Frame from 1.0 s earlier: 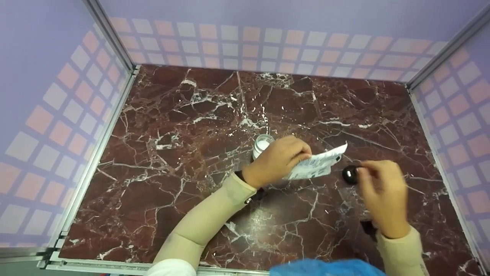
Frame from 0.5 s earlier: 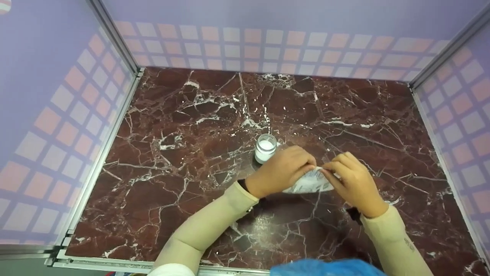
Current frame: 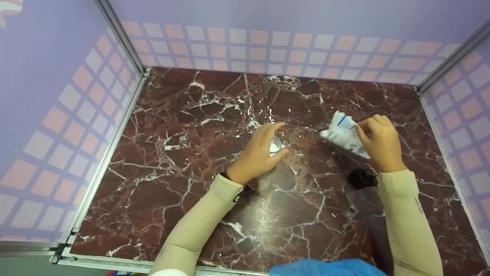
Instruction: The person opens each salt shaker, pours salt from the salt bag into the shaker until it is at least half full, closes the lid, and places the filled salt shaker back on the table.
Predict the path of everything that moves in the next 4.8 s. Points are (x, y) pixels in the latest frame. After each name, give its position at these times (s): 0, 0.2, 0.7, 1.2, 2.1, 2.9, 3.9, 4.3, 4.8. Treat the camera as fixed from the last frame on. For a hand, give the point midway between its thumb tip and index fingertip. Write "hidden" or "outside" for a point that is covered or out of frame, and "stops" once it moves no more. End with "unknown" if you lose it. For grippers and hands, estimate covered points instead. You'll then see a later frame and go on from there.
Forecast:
white printed salt bag: (346, 136) (346, 134) (348, 136) (350, 142) stops
black shaker lid: (358, 179) (358, 179) (358, 179) (358, 179) (329, 170) (274, 145) stops
left hand: (284, 135) (277, 137) (272, 147) (272, 148) stops
right hand: (354, 126) (353, 129) (353, 136) (355, 145) (327, 166) (273, 144) (276, 153) (273, 143) (271, 146)

